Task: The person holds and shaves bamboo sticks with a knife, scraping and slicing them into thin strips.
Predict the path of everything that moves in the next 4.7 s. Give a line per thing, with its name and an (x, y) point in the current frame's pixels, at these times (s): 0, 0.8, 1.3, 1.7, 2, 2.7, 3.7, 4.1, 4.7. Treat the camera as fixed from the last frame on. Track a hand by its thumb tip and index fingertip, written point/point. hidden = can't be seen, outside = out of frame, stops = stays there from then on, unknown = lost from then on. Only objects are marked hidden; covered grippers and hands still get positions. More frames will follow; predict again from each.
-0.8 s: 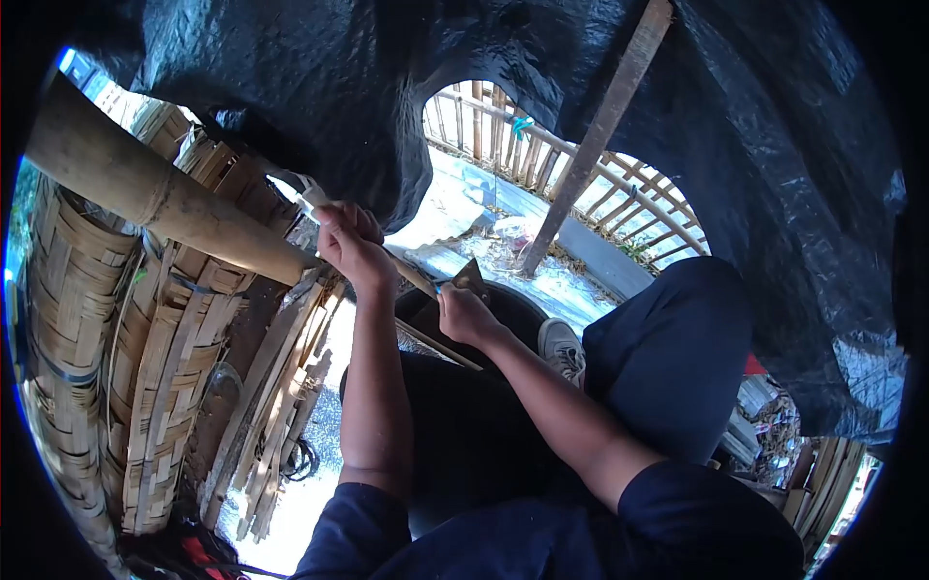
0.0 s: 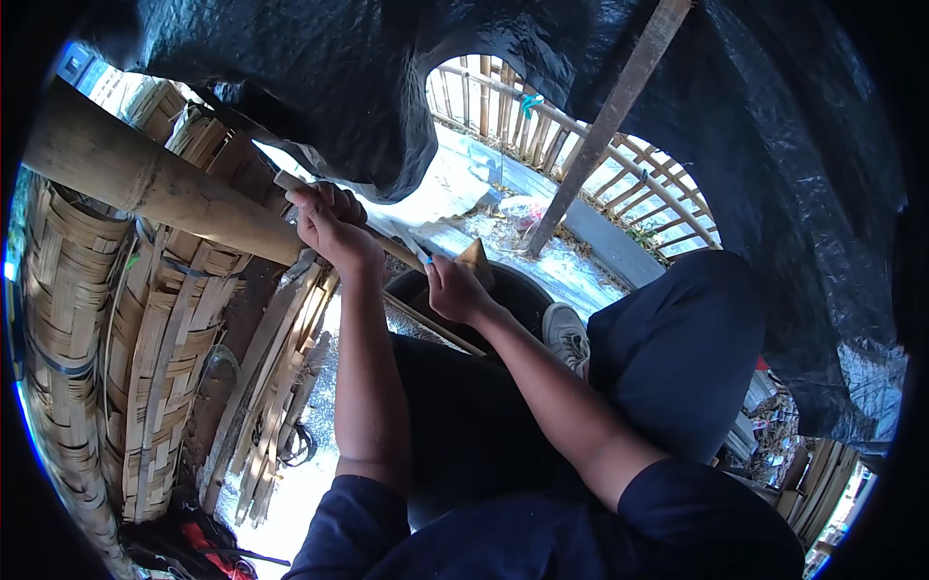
knife with blue handle: (422, 257) (449, 285) (434, 271) (441, 281) (447, 284) (450, 285) (460, 293) (447, 268) (458, 268)
right hand: (435, 265)/(438, 270) (451, 289)/(458, 293) (440, 281)/(446, 284) (444, 289)/(449, 289) (449, 287)/(456, 290) (449, 285)/(456, 289) (458, 292)/(464, 295) (449, 279)/(455, 280) (457, 279)/(465, 279)

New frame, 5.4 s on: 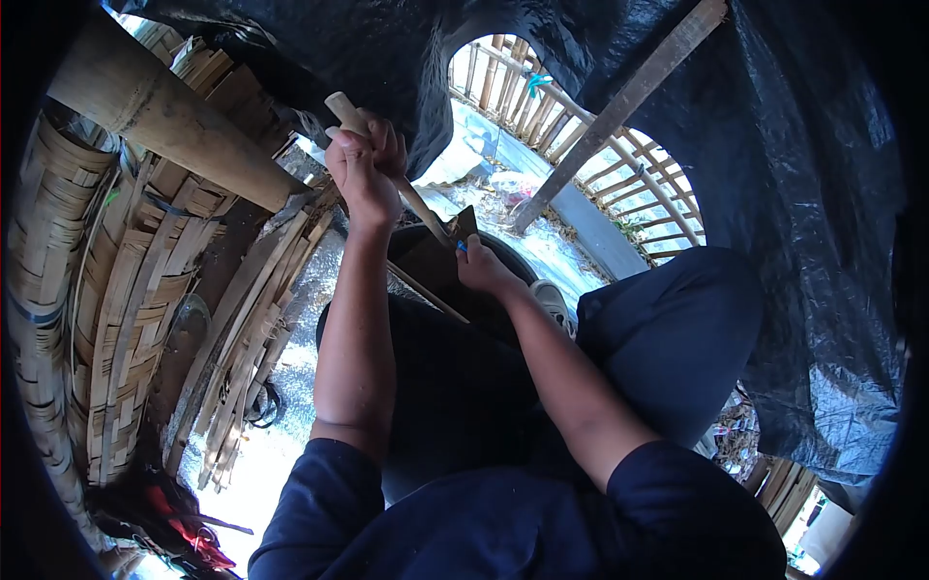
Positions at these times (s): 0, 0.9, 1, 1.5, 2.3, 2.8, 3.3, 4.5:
bamboo stick: (399, 181) (433, 191) (441, 193) (428, 173) (393, 179) (410, 181) (418, 188) (399, 176)
knife with blue handle: (460, 246) (455, 253) (454, 251) (461, 259) (440, 239) (448, 244) (457, 256) (458, 271)
left hand: (341, 125)/(378, 147) (395, 127)/(421, 162) (411, 131)/(435, 166) (396, 113)/(419, 153) (314, 118)/(352, 149) (352, 118)/(384, 154) (370, 118)/(399, 153) (345, 122)/(384, 148)
right hand: (460, 250)/(467, 252) (463, 273)/(463, 268) (461, 271)/(461, 267) (464, 273)/(466, 269) (443, 254)/(445, 249) (450, 256)/(455, 254) (463, 269)/(464, 264) (455, 273)/(460, 278)

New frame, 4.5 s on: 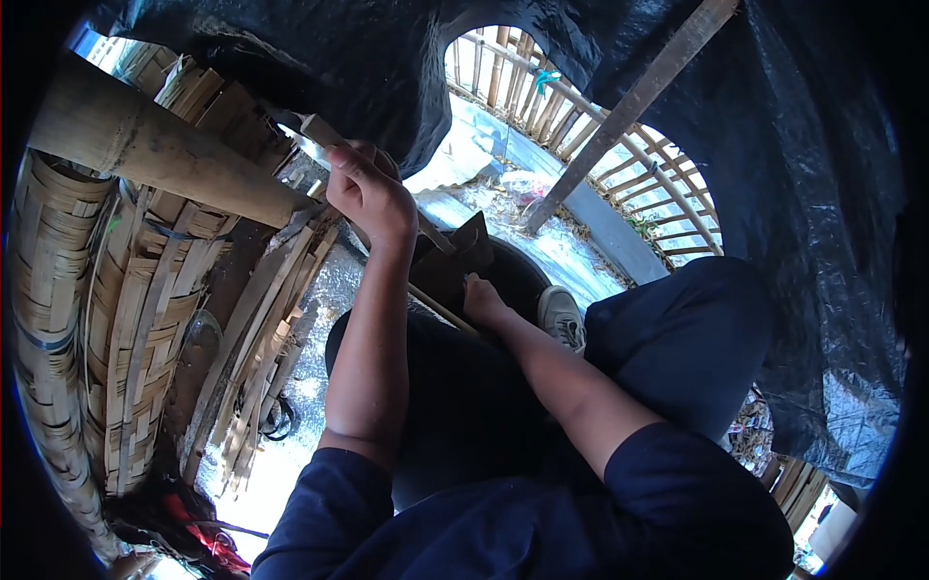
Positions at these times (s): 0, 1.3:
bamboo stick: (396, 203) (369, 205)
knife with blue handle: (469, 280) (431, 246)
left hand: (333, 150)/(379, 172) (283, 155)/(329, 177)
right hand: (465, 283)/(471, 287) (432, 252)/(438, 256)

